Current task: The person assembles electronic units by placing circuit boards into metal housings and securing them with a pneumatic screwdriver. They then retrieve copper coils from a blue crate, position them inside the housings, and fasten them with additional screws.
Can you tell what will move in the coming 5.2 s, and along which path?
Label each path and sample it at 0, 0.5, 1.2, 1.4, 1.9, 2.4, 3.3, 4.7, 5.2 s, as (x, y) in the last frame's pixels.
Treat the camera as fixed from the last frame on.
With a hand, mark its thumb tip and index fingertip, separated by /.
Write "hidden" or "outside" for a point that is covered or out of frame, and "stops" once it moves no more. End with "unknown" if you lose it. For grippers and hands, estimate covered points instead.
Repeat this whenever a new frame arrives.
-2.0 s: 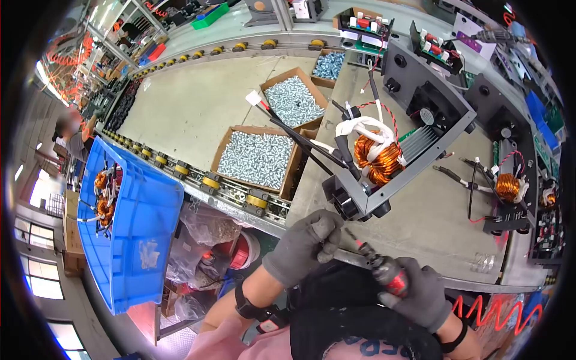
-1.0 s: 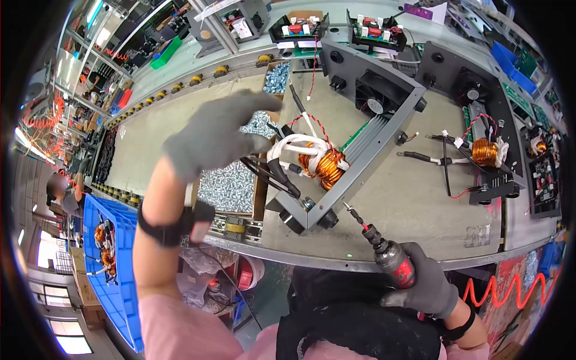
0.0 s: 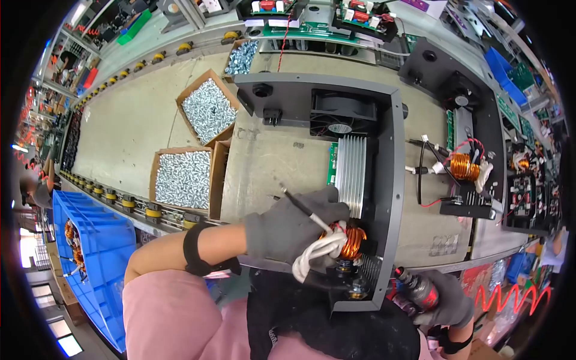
red and black pneumatic screwdriver: (417, 287) (419, 284) (442, 254) (437, 238) (416, 225) (424, 224) (421, 257) (389, 248) (415, 236)
grey metal housing with fan and copper coil: (356, 184) (353, 170) (353, 174) (353, 174) (353, 174) (353, 174) (346, 191) (355, 186) (302, 140)
left hand: (332, 250)/(342, 225) (330, 247)/(329, 221) (313, 218)/(328, 184) (339, 167)/(349, 153) (360, 158)/(353, 159) (375, 150)/(367, 136) (308, 254)/(325, 221) (306, 253)/(320, 225) (171, 130)/(177, 107)
right hand: (409, 321)/(418, 278) (414, 313)/(417, 274) (427, 290)/(452, 242) (426, 275)/(445, 229) (404, 261)/(434, 215) (411, 260)/(440, 218) (431, 283)/(430, 245) (424, 250)/(425, 233) (412, 258)/(426, 227)

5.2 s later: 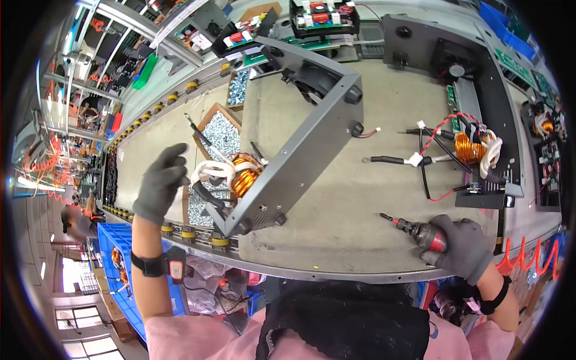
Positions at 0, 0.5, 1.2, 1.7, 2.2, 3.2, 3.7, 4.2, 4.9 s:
red and black pneumatic screwdriver: (427, 235) (429, 239) (431, 266) (538, 249) (529, 215) (514, 269) (513, 271) (515, 268) (534, 235)
grey metal housing with fan and copper coil: (470, 103) (470, 103) (470, 103) (470, 103) (474, 111) (470, 167) (469, 170) (470, 168) (488, 175)
left hand: (180, 169)/(183, 149) (356, 256)/(361, 256) (375, 238)/(390, 235) (421, 233)/(410, 185) (484, 185)/(495, 151) (454, 229)/(451, 221) (453, 242)/(445, 233) (452, 244)/(450, 230) (478, 169)/(473, 161)
right hand: (424, 259)/(438, 224) (425, 263)/(437, 230) (426, 293)/(440, 259) (522, 294)/(530, 243) (525, 248)/(529, 208) (505, 296)/(513, 255) (504, 296)/(516, 254) (507, 290)/(521, 248) (522, 268)/(538, 221)

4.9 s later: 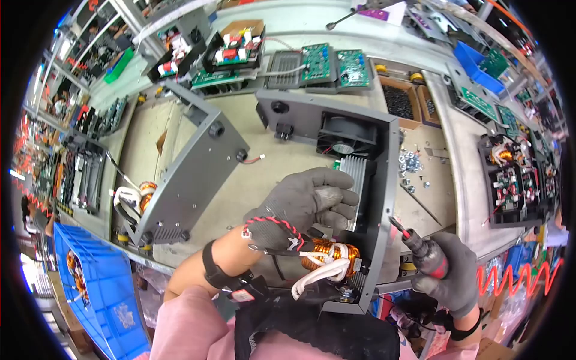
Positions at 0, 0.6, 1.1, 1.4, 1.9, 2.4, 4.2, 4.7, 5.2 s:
red and black pneumatic screwdriver: (428, 256) (415, 253) (413, 246) (411, 239) (419, 276) (404, 271) hidden hidden hidden
grey metal housing with fan and copper coil: (360, 191) (360, 191) (360, 191) (360, 191) (347, 206) (342, 206) (345, 162) (345, 167) (346, 175)
pneumatic wrench with long socket shaft: (373, 4) (373, 4) (373, 4) (373, 4) (373, 4) (373, 4) (373, 4) outside (513, 79)
left hand: (339, 192)/(346, 184) (360, 188)/(359, 195) (363, 184)/(355, 191) (364, 190)/(361, 187) (308, 276)/(324, 235) (325, 268)/(332, 236) (280, 241)/(307, 237) (286, 262)/(309, 249) (291, 245)/(303, 249)
right hand: (409, 287)/(436, 243) (401, 280)/(429, 242) (403, 274)/(429, 241) (402, 275)/(428, 237) (419, 307)/(428, 265) (413, 288)/(414, 261) (388, 3)/(395, 9) outside unknown

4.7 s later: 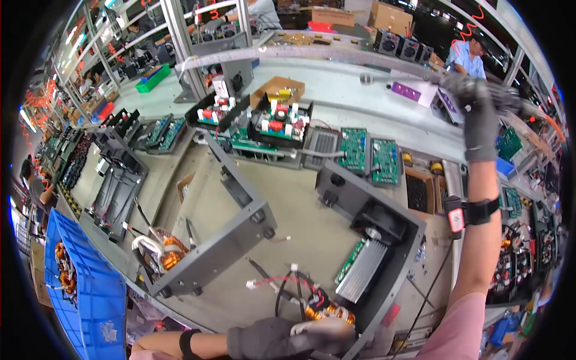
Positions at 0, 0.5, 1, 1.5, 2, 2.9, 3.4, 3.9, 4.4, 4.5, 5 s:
grey metal housing with fan and copper coil: (214, 236) (214, 236) (214, 236) (214, 236) (214, 236) (220, 240) (233, 282) (233, 280) (239, 277) (241, 277) (245, 275)
grey metal housing with fan and copper coil: (367, 268) (364, 273) (363, 276) (368, 296) (372, 305) stops
pneumatic wrench with long socket shaft: (464, 88) (524, 221) (426, 229) (432, 250) (450, 281) (454, 275) (464, 312) (303, 240) (304, 212) (304, 214) (299, 217)
left hand: (308, 344)/(325, 332) (309, 327)/(317, 329) (304, 329)/(315, 324) (304, 333)/(313, 333) (305, 338)/(312, 335) (203, 278)/(190, 264) (191, 333)/(182, 321) (170, 338)/(194, 331) (179, 321)/(204, 330) (182, 321)/(206, 332) (191, 325)/(203, 330)
right hand: (481, 84)/(471, 83) (551, 147)/(531, 124) (439, 184)/(428, 183) (444, 205)/(434, 204) (470, 248)/(462, 246) (481, 247)/(471, 237) unknown

